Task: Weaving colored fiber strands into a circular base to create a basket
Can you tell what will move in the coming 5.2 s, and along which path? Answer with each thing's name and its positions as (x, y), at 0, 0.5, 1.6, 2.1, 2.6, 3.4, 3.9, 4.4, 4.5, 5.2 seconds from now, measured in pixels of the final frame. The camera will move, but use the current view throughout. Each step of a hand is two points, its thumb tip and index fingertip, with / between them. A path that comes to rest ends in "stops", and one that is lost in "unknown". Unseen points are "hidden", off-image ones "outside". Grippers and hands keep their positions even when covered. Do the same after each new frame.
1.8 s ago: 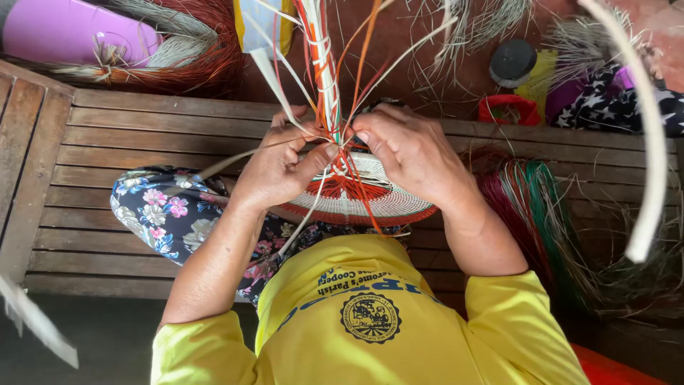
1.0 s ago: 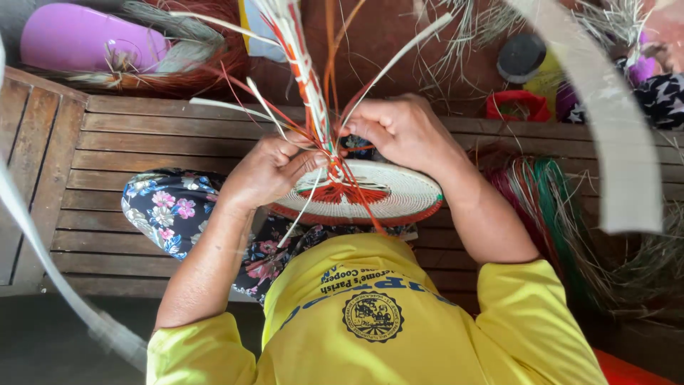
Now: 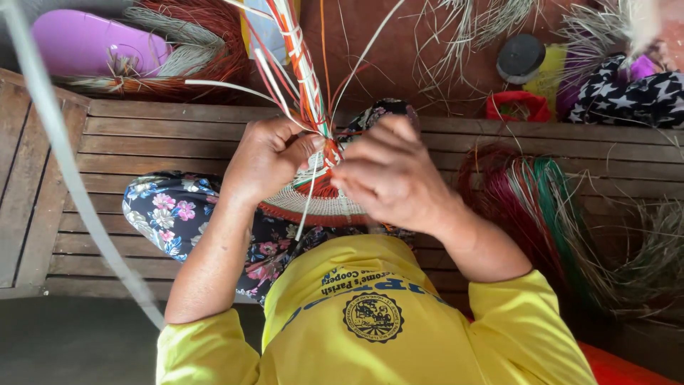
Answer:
left hand: (322, 137)/(318, 152) (322, 136)/(327, 140) (326, 138)/(328, 140) (324, 132)/(325, 142) (324, 120)/(327, 128) (324, 117)/(322, 132) (309, 130)/(305, 138) (289, 106)/(290, 68) (296, 121)/(302, 77) (309, 146)/(321, 122)
right hand: (327, 181)/(338, 177) (354, 158)/(332, 144) (343, 112)/(335, 120) (333, 128)/(328, 122) (339, 121)/(333, 105) (342, 166)/(326, 170) (318, 104)/(299, 85) (321, 231)/(310, 215) (350, 197)/(341, 183) (318, 105)/(321, 109)

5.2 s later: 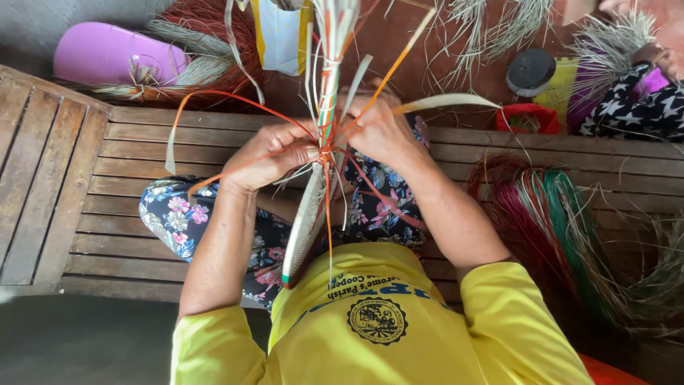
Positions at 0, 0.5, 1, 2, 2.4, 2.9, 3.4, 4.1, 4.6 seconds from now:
left hand: (319, 154)/(331, 131) (310, 146)/(316, 138) (314, 148)/(321, 139) (305, 158)/(312, 138) (305, 147)/(316, 133) (312, 150)/(321, 133) (306, 154)/(312, 136) (299, 153)/(307, 136) (304, 148)/(312, 140)
right hand: (329, 115)/(332, 119) (339, 143)/(325, 132) (312, 145)/(307, 147) (313, 172)/(317, 165) (305, 168)/(294, 157) (309, 144)/(304, 143) (302, 185)/(296, 185) (312, 169)/(307, 150) (301, 161)/(288, 161)

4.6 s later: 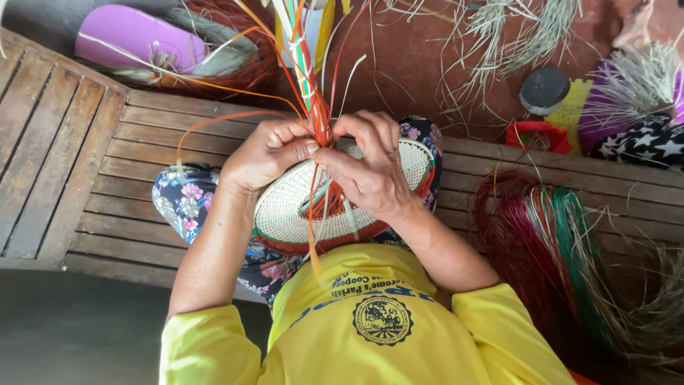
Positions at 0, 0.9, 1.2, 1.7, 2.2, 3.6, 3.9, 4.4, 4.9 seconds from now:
left hand: (326, 146)/(334, 138) (324, 135)/(328, 134) (327, 136)/(330, 133) (327, 128)/(323, 138) (329, 135)/(326, 139) (317, 152)/(329, 149) (315, 152)/(329, 146) (327, 150)/(340, 144) (327, 148)/(338, 140)
right hand: (324, 158)/(312, 157) (345, 154)/(316, 126) (327, 152)/(315, 148) (331, 150)/(322, 150) (330, 117)/(330, 109) (338, 150)/(346, 147) (340, 146)/(346, 140) (349, 128)/(356, 113) (329, 151)/(322, 147)

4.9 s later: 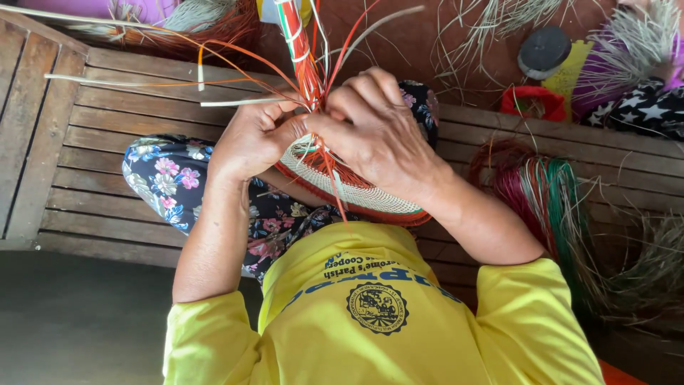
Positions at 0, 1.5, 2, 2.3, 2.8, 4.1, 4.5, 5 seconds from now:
left hand: (313, 118)/(326, 109) (319, 117)/(315, 126) (318, 111)/(329, 105) (314, 112)/(328, 106) (316, 110)/(326, 101) (286, 84)/(296, 41) (300, 102)/(314, 85) (314, 119)/(325, 111)
right hand: (315, 124)/(307, 119) (314, 100)/(318, 110) (337, 174)/(324, 172) (336, 122)/(344, 113) (327, 117)/(335, 110) (429, 46)/(417, 54) (352, 123)/(360, 111) (337, 108)/(340, 99)

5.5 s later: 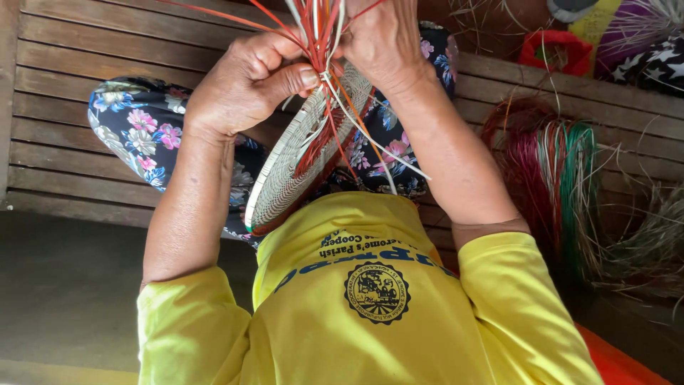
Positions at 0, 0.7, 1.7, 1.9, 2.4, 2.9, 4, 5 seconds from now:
left hand: (321, 72)/(337, 62) (310, 55)/(317, 52) (320, 68)/(337, 37) (316, 67)/(330, 39) (309, 68)/(286, 84) (309, 53)/(322, 58) (314, 65)/(322, 72) (345, 58)/(336, 72)

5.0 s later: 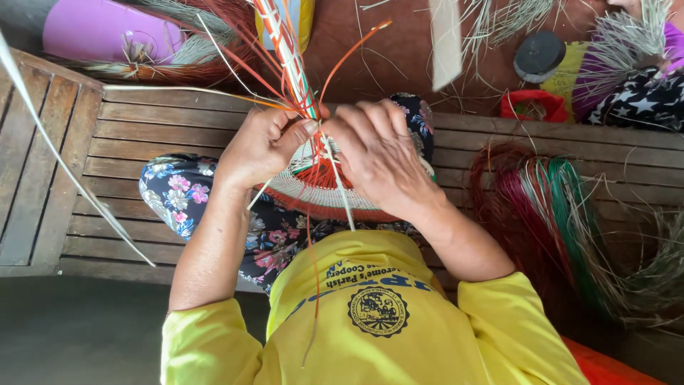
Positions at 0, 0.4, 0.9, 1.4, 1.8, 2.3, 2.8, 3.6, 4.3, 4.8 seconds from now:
left hand: (326, 118)/(322, 129) (313, 126)/(320, 128) (291, 114)/(303, 102) (294, 104)/(312, 92) (303, 112)/(317, 94) (316, 109)/(331, 104) (327, 103)/(333, 105) (335, 115)/(341, 104) (303, 121)/(317, 102) (316, 131)/(332, 117)
right hand: (339, 148)/(319, 131) (313, 120)/(305, 118) (348, 154)/(344, 121) (321, 176)/(314, 152) (327, 109)/(328, 100) (329, 80)/(338, 78) (305, 177)/(301, 176) (344, 107)/(333, 100) (330, 120)/(321, 110) (329, 95)/(327, 96)

